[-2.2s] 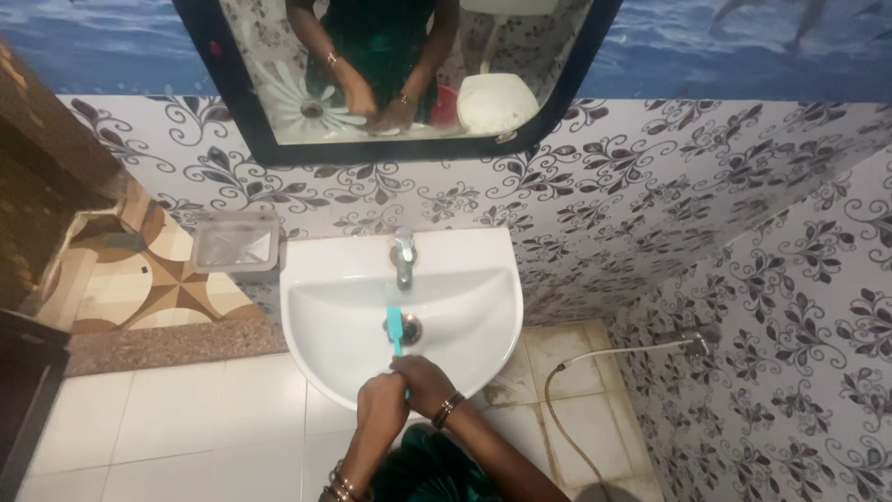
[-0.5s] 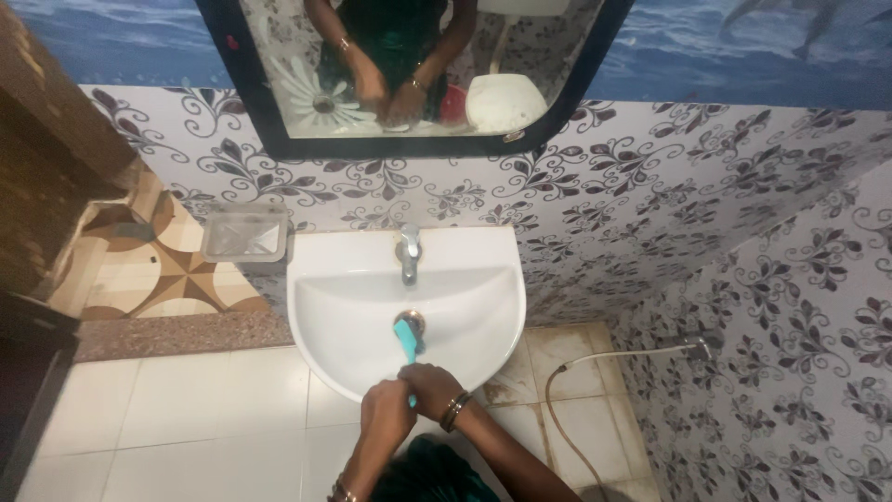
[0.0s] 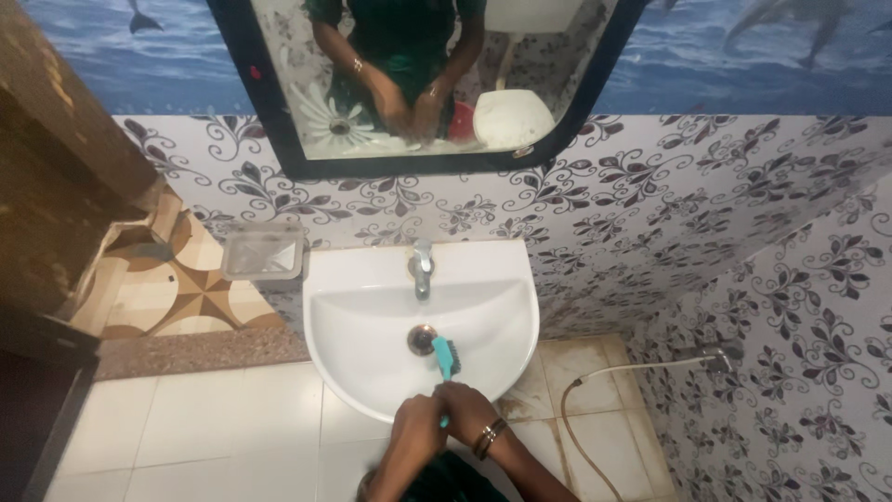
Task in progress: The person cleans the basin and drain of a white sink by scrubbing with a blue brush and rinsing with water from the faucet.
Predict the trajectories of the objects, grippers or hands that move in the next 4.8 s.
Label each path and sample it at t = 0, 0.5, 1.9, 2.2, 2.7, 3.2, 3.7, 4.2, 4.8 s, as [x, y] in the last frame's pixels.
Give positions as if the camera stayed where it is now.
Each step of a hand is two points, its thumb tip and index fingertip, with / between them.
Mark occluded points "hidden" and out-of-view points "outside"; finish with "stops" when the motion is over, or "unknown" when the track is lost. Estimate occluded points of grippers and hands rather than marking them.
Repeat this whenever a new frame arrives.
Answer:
turquoise scrub brush: [446, 372] [441, 380] [443, 370] [453, 390] [444, 384] [440, 368] [430, 360] [438, 370] [432, 367]
left hand: [439, 424]/[441, 416] [440, 440]/[441, 433] [446, 420]/[455, 402] [453, 445]/[462, 429] [450, 434]/[451, 423] [437, 410]/[437, 400] [431, 401]/[431, 391] [438, 417]/[437, 408] [435, 417]/[434, 404]
right hand: [439, 415]/[437, 402] [443, 428]/[435, 399] [448, 412]/[442, 380] [462, 441]/[452, 405] [451, 427]/[447, 409] [436, 397]/[433, 395] [431, 390]/[426, 386] [437, 407]/[434, 400] [435, 409]/[428, 395]

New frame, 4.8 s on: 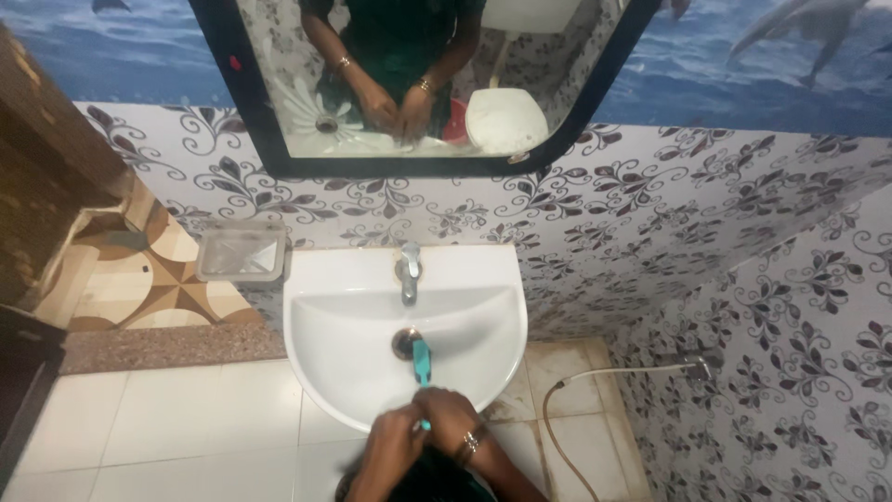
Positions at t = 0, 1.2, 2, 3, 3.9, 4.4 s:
turquoise scrub brush: [424, 378] [427, 382] [424, 392] [414, 376] [406, 400] [388, 395]
left hand: [425, 429]/[424, 416] [431, 426]/[433, 408] [431, 439]/[429, 425] [425, 417]/[428, 406] [412, 456]/[418, 436] [389, 446]/[391, 427]
right hand: [425, 421]/[419, 407] [433, 420]/[423, 408] [431, 432]/[423, 420] [428, 413]/[420, 400] [413, 451]/[414, 431] [391, 441]/[386, 426]

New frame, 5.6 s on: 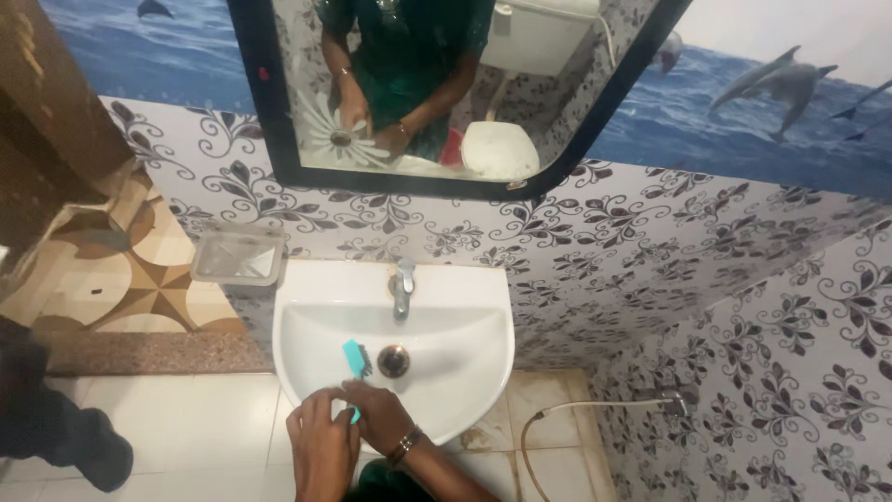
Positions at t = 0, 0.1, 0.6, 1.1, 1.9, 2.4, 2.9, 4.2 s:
turquoise scrub brush: [358, 376] [362, 387] [345, 386] [357, 398] [351, 386] [358, 401] [356, 399] [347, 370]
left hand: [356, 430]/[354, 412] [363, 434]/[360, 415] [360, 438]/[358, 414] [368, 452]/[368, 424] [355, 444]/[355, 423] [358, 457]/[356, 435] [482, 463]/[480, 383] [362, 407]/[366, 387]
right hand: [358, 413]/[337, 392] [360, 417]/[340, 395] [352, 421]/[334, 397] [360, 437]/[345, 416] [358, 418]/[338, 396] [358, 442]/[348, 426] [350, 436]/[347, 433] [361, 393]/[352, 370]

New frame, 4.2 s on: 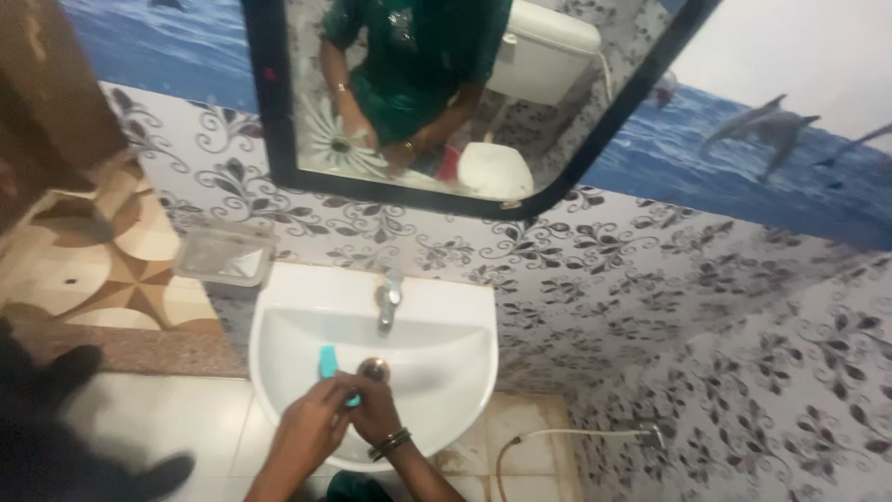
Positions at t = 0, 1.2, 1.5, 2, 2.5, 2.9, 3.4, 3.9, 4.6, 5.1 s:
left hand: [344, 413]/[350, 393] [348, 415]/[353, 397] [346, 411]/[353, 396] [350, 407]/[357, 394] [346, 409]/[359, 393] [347, 408]/[350, 396] [342, 416]/[351, 397] [344, 415]/[344, 400] [344, 420]/[357, 395] [340, 424]/[355, 412]
right hand: [344, 399]/[337, 375] [339, 406]/[329, 387] [339, 404]/[330, 388] [343, 401]/[337, 393] [346, 404]/[339, 397] [338, 406]/[330, 391] [338, 410]/[331, 396] [341, 407]/[332, 397] [340, 409]/[335, 402] [341, 421]/[335, 410]

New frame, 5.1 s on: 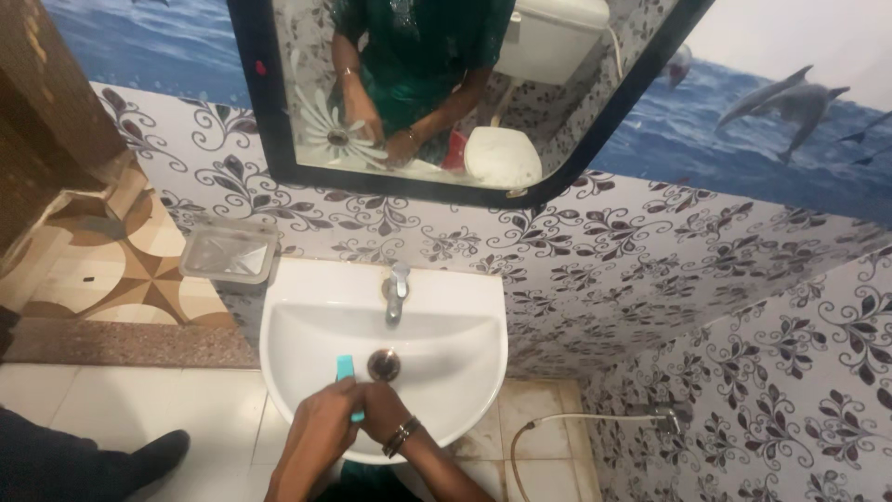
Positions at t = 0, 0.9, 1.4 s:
turquoise scrub brush: [347, 381] [334, 405] [331, 410]
left hand: [348, 418]/[363, 406] [347, 443]/[356, 421] [350, 445]/[354, 425]
right hand: [349, 415]/[343, 404] [349, 438]/[340, 428] [359, 438]/[347, 429]

